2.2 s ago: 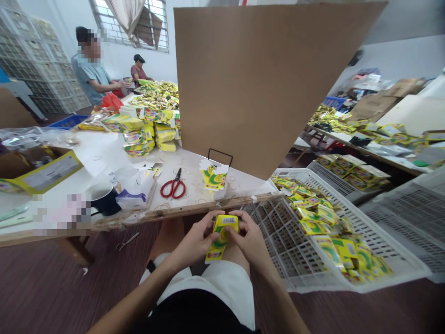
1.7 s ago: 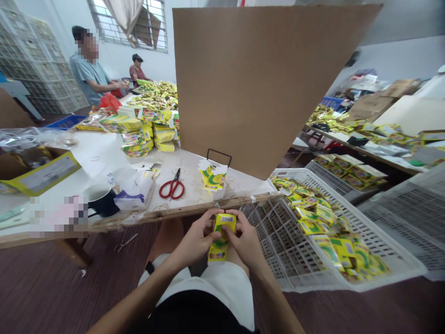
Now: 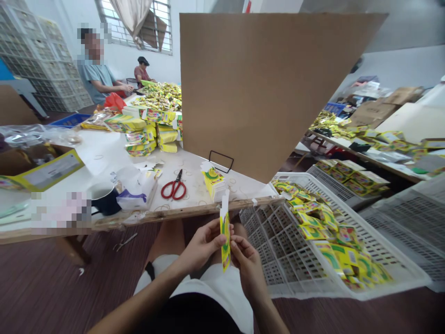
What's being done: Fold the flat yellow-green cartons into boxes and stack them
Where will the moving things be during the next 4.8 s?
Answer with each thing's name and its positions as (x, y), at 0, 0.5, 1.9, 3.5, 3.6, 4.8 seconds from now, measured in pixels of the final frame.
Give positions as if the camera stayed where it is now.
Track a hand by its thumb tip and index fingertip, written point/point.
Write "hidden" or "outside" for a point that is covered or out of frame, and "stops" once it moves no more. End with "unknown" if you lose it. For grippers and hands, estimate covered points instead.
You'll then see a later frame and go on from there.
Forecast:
yellow-green carton: (225, 232) (223, 230) (225, 251) hidden (322, 192) hidden
yellow-green carton: (212, 178) (212, 178) (212, 178) (212, 178) (212, 178) (209, 214)
left hand: (229, 239)/(233, 224) (224, 228)/(225, 225) (224, 249)/(230, 231) (227, 241)/(227, 215) (227, 242)/(228, 218) (206, 216)/(209, 215)
right hand: (231, 242)/(228, 240) (227, 241)/(227, 246) (243, 242)/(236, 233) unknown

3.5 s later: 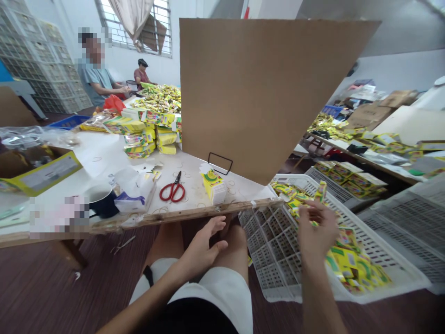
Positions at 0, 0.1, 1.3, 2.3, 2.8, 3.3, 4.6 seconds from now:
yellow-green carton: (211, 181) (211, 181) (208, 217) (211, 224) (215, 236) (219, 242) (216, 247)
left hand: (226, 244)/(226, 218) (226, 245)/(228, 221) (205, 219)/(208, 217) (212, 224)/(212, 217) (213, 237)/(213, 214) (219, 245)/(213, 214) (219, 246)/(220, 223)

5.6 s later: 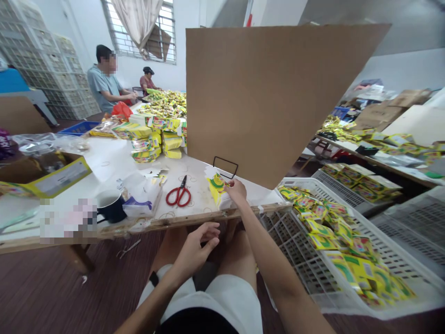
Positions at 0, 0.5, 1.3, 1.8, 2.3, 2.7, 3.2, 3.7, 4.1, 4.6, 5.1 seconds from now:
yellow-green carton: (217, 184) (221, 177) (216, 242) (214, 238) (224, 240) (228, 257) (223, 246) (221, 246) (226, 253) hidden hidden
left hand: (218, 239)/(220, 227) (213, 234)/(214, 223) (215, 243)/(223, 225) (215, 232)/(218, 227) (220, 242)/(215, 217) (225, 259)/(224, 237) (220, 247)/(221, 222) (219, 248)/(221, 221) (225, 252)/(225, 226) (217, 237)/(215, 217) (202, 221)/(204, 213)
right hand: (224, 186)/(227, 185) (229, 183)/(231, 184) (222, 244)/(222, 243) (218, 247)/(217, 250) unknown

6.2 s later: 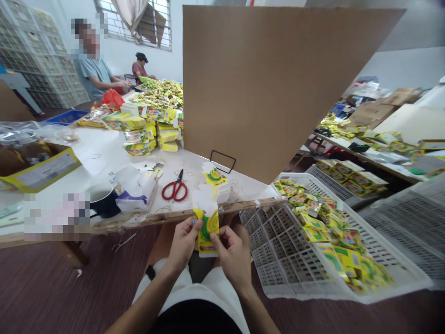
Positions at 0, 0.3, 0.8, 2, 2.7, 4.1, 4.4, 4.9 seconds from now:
yellow-green carton: (207, 227) (215, 226) (220, 241) (217, 243) hidden hidden hidden hidden
yellow-green carton: (215, 177) (215, 177) (215, 177) (215, 177) (215, 177) (202, 228) (209, 225) (218, 241)
left hand: (204, 220)/(208, 218) (210, 226)/(201, 206) (217, 241)/(215, 222) (215, 242)/(220, 220) (216, 234)/(216, 214) (202, 217)/(205, 212) (207, 223)/(196, 207) (218, 241)/(213, 226)
right hand: (213, 233)/(214, 239) (219, 231)/(224, 217) (227, 234)/(224, 222) (221, 235)/(223, 220) (277, 200)/(281, 193) (210, 228)/(210, 230) (215, 226)/(217, 219) (226, 225)/(221, 227)

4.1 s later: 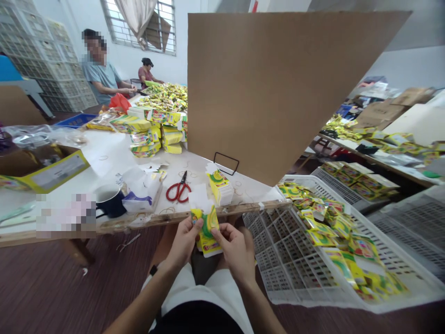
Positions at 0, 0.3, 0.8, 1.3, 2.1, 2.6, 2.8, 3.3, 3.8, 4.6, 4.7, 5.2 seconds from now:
yellow-green carton: (207, 229) (214, 226) (223, 242) (222, 239) (222, 243) (225, 247) hidden hidden hidden hidden hidden hidden
yellow-green carton: (218, 180) (218, 180) (218, 180) (218, 180) (218, 180) (218, 180) (218, 180) (219, 178) (224, 172) (210, 228) stops
left hand: (206, 218)/(209, 214) (211, 224)/(200, 208) (222, 242)/(217, 227) (220, 237)/(219, 218) (221, 240)/(221, 217) (224, 240)/(225, 222) (216, 228)/(214, 209) (208, 223)/(209, 214) (208, 222)/(209, 214) (200, 226)/(210, 209) (203, 225)/(210, 211) (210, 222)/(214, 218)
right hand: (214, 229)/(214, 231) (219, 228)/(221, 221) (230, 226)/(225, 229) (232, 229)/(228, 218) (226, 233)/(224, 220) (235, 228)/(228, 223) (280, 202)/(280, 194) (221, 184)/(226, 181) (227, 183)/(231, 185) (220, 227)/(220, 225) (219, 228)/(217, 226) (218, 233)/(218, 240)

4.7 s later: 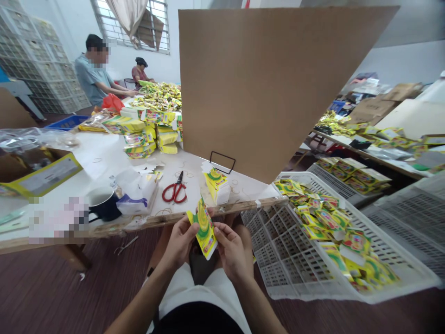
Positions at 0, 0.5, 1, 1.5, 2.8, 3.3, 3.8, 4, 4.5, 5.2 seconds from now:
yellow-green carton: (204, 229) (207, 228) (217, 233) (221, 240) (223, 248) hidden hidden hidden hidden hidden
yellow-green carton: (215, 179) (215, 179) (215, 179) (215, 179) (215, 179) (215, 179) (215, 179) (216, 179) (216, 177) (211, 224)
left hand: (198, 226)/(206, 211) (205, 222)/(210, 218) (214, 236)/(211, 213) (220, 242)/(210, 210) (223, 244)/(219, 222) (217, 233)/(213, 215) (214, 231)/(213, 219) (213, 230)/(212, 219) (213, 231)/(212, 221) (199, 218)/(209, 213)
right hand: (215, 228)/(213, 226) (214, 233)/(214, 240) (223, 233)/(225, 212) (230, 227)/(230, 210) (228, 230)/(225, 224) (260, 194)/(259, 193) (219, 190)/(228, 183) (222, 190)/(229, 184) (215, 184)/(223, 176) (212, 229)/(211, 239)

